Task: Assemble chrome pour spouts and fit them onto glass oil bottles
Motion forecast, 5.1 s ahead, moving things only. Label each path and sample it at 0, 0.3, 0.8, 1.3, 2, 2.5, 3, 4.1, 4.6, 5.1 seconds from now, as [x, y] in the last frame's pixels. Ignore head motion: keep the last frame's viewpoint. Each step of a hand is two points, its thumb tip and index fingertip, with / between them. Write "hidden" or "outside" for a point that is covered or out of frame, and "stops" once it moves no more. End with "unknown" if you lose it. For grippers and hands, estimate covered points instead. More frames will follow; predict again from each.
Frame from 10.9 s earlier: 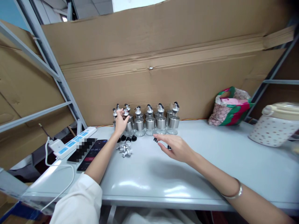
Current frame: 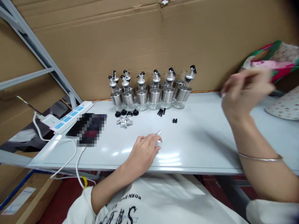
small black spout cap: [174, 121] [174, 121] [174, 121] [172, 121] [167, 136] hidden hidden hidden hidden hidden

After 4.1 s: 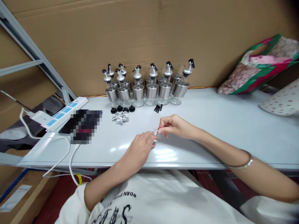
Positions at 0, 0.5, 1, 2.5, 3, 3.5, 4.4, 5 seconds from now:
chrome pour spout: [155, 134] [154, 133] [154, 132] [157, 119] [157, 119] [163, 111] [162, 118] [163, 124]
black ribbed stopper: [126, 110] [126, 110] [126, 110] [126, 110] [126, 109] [152, 109] [155, 119] [158, 124]
left hand: [152, 144]/[157, 141] [153, 143]/[157, 137] [151, 140]/[155, 137] [123, 108]/[123, 109] [127, 108]/[125, 108] [148, 109]/[149, 107] [152, 122]/[153, 120] [156, 129]/[158, 126]
right hand: [156, 133]/[162, 133] [155, 131]/[162, 132] [154, 129]/[164, 131] [161, 122]/[157, 117] [161, 121]/[157, 116] [165, 116]/[169, 112] [164, 122]/[165, 120] [163, 127]/[163, 124]

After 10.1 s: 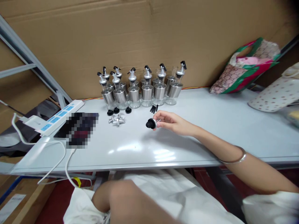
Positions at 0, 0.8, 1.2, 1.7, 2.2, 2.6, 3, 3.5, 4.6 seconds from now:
black ribbed stopper: [150, 124] [152, 124] [153, 123] [156, 127] [152, 127] [155, 127] [153, 128] stops
right hand: [156, 124]/[156, 122] [156, 125]/[154, 124] [157, 124]/[156, 122] [158, 123]/[154, 120] [156, 130]/[151, 123] [157, 129]/[149, 123] [157, 131]/[150, 124] [158, 133]/[148, 125] [161, 133]/[149, 127]

